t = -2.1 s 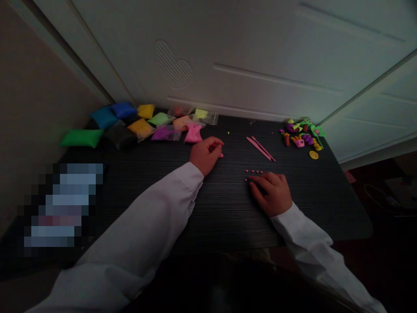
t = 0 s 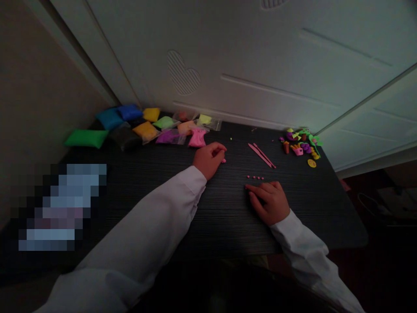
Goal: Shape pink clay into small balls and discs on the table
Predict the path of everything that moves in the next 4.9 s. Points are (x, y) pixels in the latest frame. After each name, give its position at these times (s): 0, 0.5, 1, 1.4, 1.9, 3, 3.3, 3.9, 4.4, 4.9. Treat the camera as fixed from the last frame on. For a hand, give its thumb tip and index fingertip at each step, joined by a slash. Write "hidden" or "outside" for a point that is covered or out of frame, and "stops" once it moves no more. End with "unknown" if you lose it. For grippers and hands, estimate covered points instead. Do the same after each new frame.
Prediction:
small pink clay ball: (246, 186) (245, 191) (247, 186) (245, 189) (246, 188) (255, 194) (252, 195) (250, 194) (245, 197) (247, 192)
left hand: (224, 152)/(227, 152) (224, 152)/(227, 151) (224, 153)/(227, 152) (224, 152)/(227, 152) (225, 155)/(227, 153) (215, 181)/(215, 174) (217, 181)/(214, 179) (236, 156)/(233, 157) stops
right hand: (252, 197)/(246, 188) (253, 197)/(247, 190) (251, 196)/(247, 187) (252, 196)/(249, 188) (249, 192)/(246, 189) (258, 197)/(254, 192) (256, 198)/(252, 193) (253, 200)/(248, 192) (251, 209)/(245, 197) (251, 210)/(247, 194)

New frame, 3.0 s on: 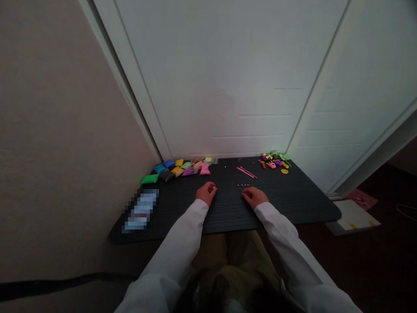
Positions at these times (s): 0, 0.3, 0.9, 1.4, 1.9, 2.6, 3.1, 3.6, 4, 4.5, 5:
left hand: (216, 189)/(216, 186) (217, 189)/(216, 190) (227, 174)/(227, 176) (227, 176)/(227, 176) (227, 174)/(227, 175) (225, 174)/(226, 172) (223, 173)/(223, 168) (225, 174)/(224, 174) stops
right hand: (245, 194)/(243, 193) (243, 195)/(242, 194) (242, 197)/(239, 194) (242, 203)/(237, 197) (242, 203)/(239, 195) (242, 198)/(239, 197) (241, 196)/(238, 193) (246, 193)/(241, 186) (245, 197)/(240, 191) stops

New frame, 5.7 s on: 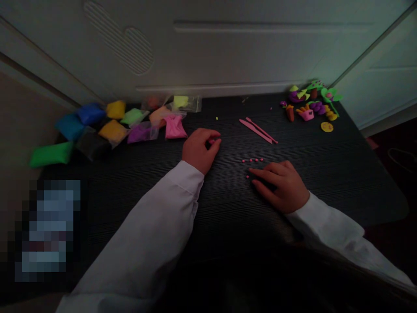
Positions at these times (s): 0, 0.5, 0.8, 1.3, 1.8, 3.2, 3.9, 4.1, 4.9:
right hand: (257, 185)/(250, 172) (255, 185)/(246, 175) stops

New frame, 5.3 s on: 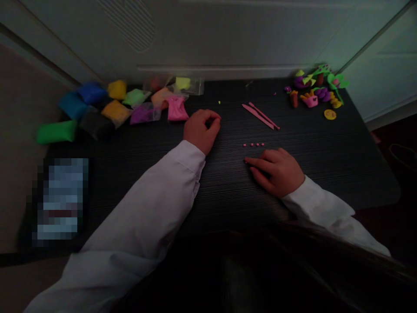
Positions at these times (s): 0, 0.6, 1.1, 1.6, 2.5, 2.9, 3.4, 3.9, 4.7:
small pink clay ball: (246, 161) (246, 160) (247, 161) (246, 161) (245, 162) (245, 163) (244, 159) (251, 159) (222, 126)
left hand: (217, 121)/(220, 120) (218, 121)/(220, 120) (217, 120)/(219, 120) (218, 121)/(220, 121) (217, 121)/(219, 121) (217, 121)/(219, 121) (218, 121)/(219, 121) (217, 121)/(220, 119) (210, 128)/(219, 136)
right hand: (254, 172)/(246, 160) (251, 165)/(246, 160) (252, 168)/(247, 158) (255, 173)/(246, 161) (254, 175)/(246, 162) (254, 175)/(246, 162) (256, 173)/(246, 160) (257, 164)/(252, 160) (229, 131)/(223, 126)

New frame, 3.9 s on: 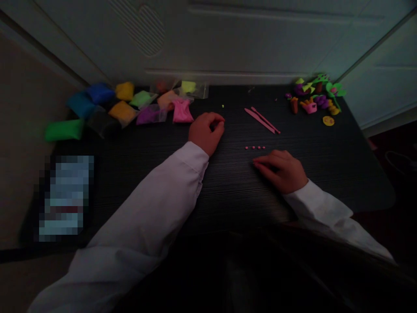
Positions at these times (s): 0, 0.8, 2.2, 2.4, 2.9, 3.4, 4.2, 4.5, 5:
small pink clay ball: (253, 162) (228, 129) (227, 134) (227, 136) (227, 136) (227, 139) (226, 138) (231, 139) (230, 138)
left hand: (221, 124)/(224, 122) (216, 131)/(224, 138) (224, 137)/(226, 137) (225, 136)/(226, 136) (224, 136)/(225, 138) (229, 144)/(231, 142) (223, 137)/(230, 139) (229, 142)/(234, 141) (228, 141)/(233, 139)
right hand: (259, 167)/(254, 162) (234, 134)/(228, 129) (236, 143)/(229, 133) (236, 144)/(228, 135) (236, 143)/(229, 136) (231, 146)/(228, 137) (233, 143)/(229, 136) (233, 143)/(229, 140) (231, 145)/(228, 138)

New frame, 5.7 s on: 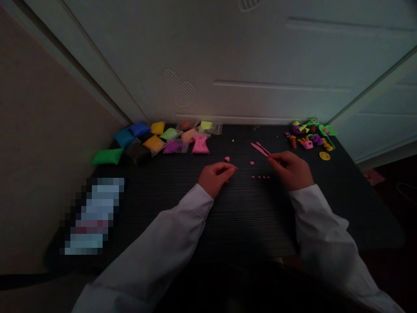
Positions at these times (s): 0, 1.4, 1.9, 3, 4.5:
small pink clay ball: (253, 177) (239, 170) (241, 170) (239, 170) (242, 174)
left hand: (237, 170)/(237, 170) (238, 171)/(243, 168) (240, 171)/(243, 171) (239, 173)/(244, 172) (243, 177)/(245, 174)
right hand: (271, 161)/(268, 158) (244, 173)/(242, 171) (246, 172)/(243, 169) (244, 174)/(240, 170) (243, 175)/(241, 175)

